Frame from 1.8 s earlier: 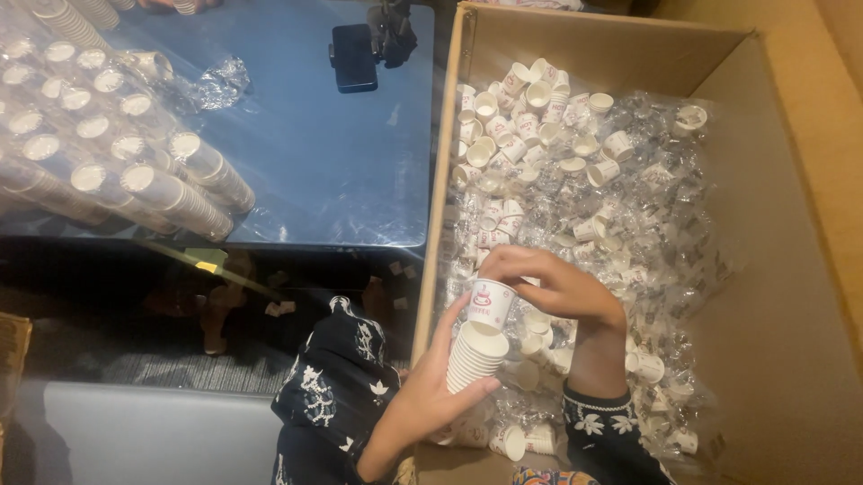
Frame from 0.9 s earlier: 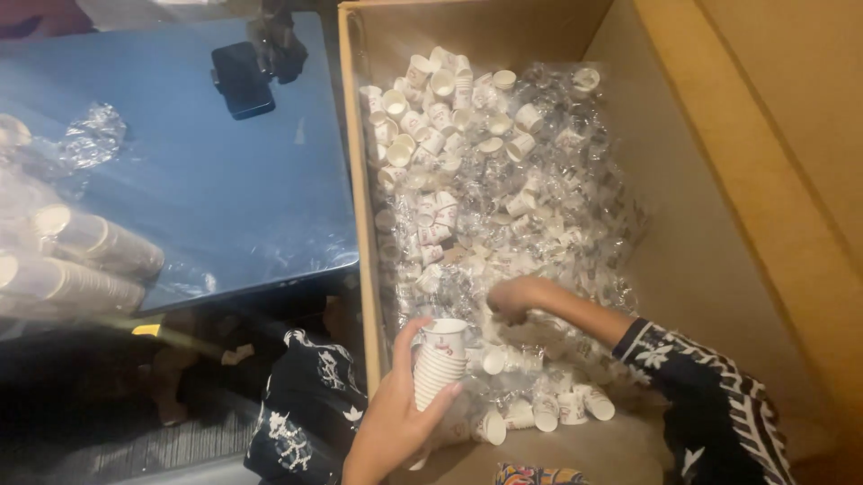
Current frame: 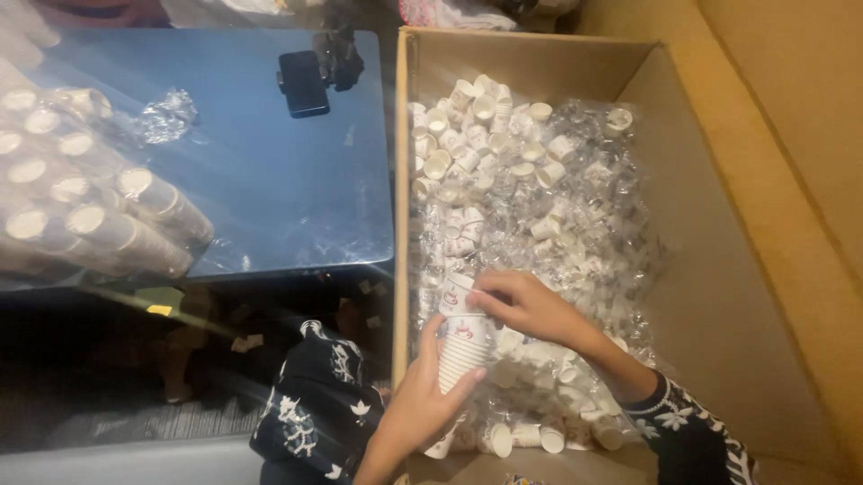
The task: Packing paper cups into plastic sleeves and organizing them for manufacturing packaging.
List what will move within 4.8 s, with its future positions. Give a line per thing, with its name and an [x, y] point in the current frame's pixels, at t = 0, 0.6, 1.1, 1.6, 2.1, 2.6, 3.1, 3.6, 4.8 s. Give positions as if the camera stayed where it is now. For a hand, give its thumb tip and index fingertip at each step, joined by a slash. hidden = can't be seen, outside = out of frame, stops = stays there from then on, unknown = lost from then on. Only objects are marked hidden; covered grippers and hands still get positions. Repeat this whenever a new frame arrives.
stack of nested paper cups: [461, 356] [436, 374] [416, 381] [293, 261] [307, 253] [315, 236] [308, 227] stops
white paper cup with red print: [458, 294] [459, 338] hidden hidden hidden hidden hidden hidden hidden
white paper cup with red print: hidden hidden hidden hidden hidden hidden hidden [431, 201] [356, 281]
left hand: [479, 372]/[444, 310] [466, 374]/[437, 307] [440, 361]/[421, 310] [286, 245]/[308, 221] [281, 252]/[312, 235] [295, 248]/[333, 225] [315, 276]/[358, 260] [308, 383]/[330, 365] [345, 289]/[324, 258]
right hand: [475, 294]/[481, 302] [479, 332]/[480, 342] [487, 297]/[469, 284] [482, 305]/[480, 298] [465, 278]/[463, 273] [445, 245]/[448, 223] [444, 215]/[458, 198] [423, 213]/[445, 171] [361, 262]/[352, 230]

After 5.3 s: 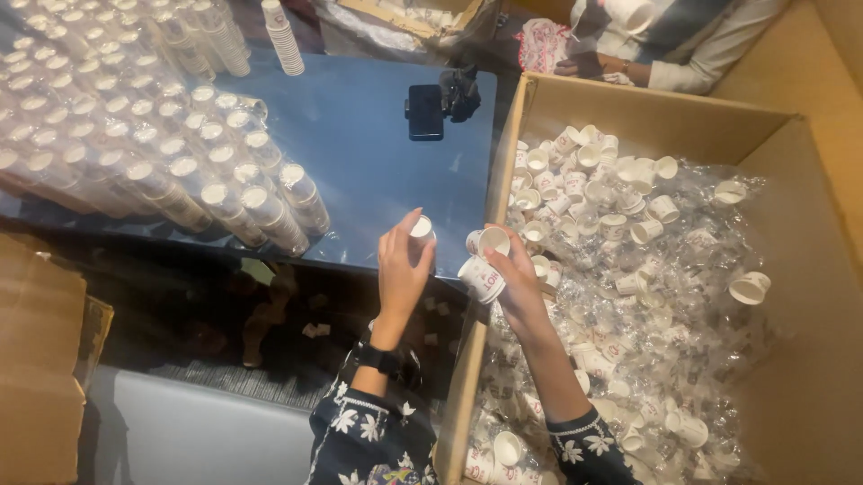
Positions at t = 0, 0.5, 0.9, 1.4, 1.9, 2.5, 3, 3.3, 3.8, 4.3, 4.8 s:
white paper cup with red print: [489, 242] [458, 267] [470, 201] [410, 210] [444, 214] [437, 230] hidden hidden hidden hidden hidden
white paper cup with red print: [481, 279] [443, 299] [403, 327] [420, 381] [431, 380] [401, 370] [407, 272] [433, 197] [420, 212] [421, 205] [432, 195]
left hand: [433, 244]/[416, 211] [455, 301]/[443, 272] [391, 326]/[405, 308] [405, 376]/[425, 368] [418, 377]/[435, 365] [391, 370]/[405, 353] [417, 277]/[399, 252] [451, 201]/[428, 180] [439, 216]/[407, 197] [440, 221]/[412, 197] [428, 270]/[420, 247]
right hand: [489, 251]/[489, 229] [458, 275]/[453, 247] [484, 193]/[474, 175] [407, 218]/[413, 192] [425, 228]/[445, 200] [429, 259]/[438, 223] [455, 286]/[453, 271] [462, 282]/[457, 274] [471, 295]/[478, 257] [522, 257]/[534, 225] [515, 277]/[532, 236]

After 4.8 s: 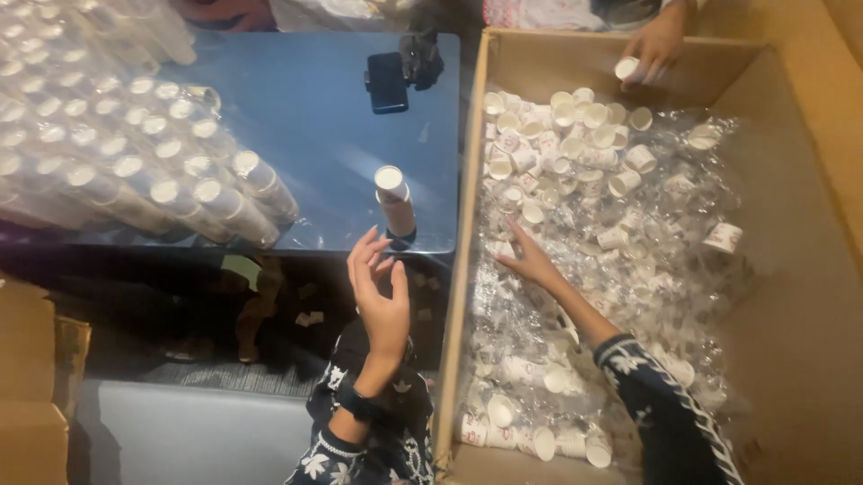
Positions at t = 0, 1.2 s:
left hand: [398, 264]/[386, 240] [411, 221]/[406, 204]
right hand: [496, 258]/[510, 214] [444, 199]/[443, 217]

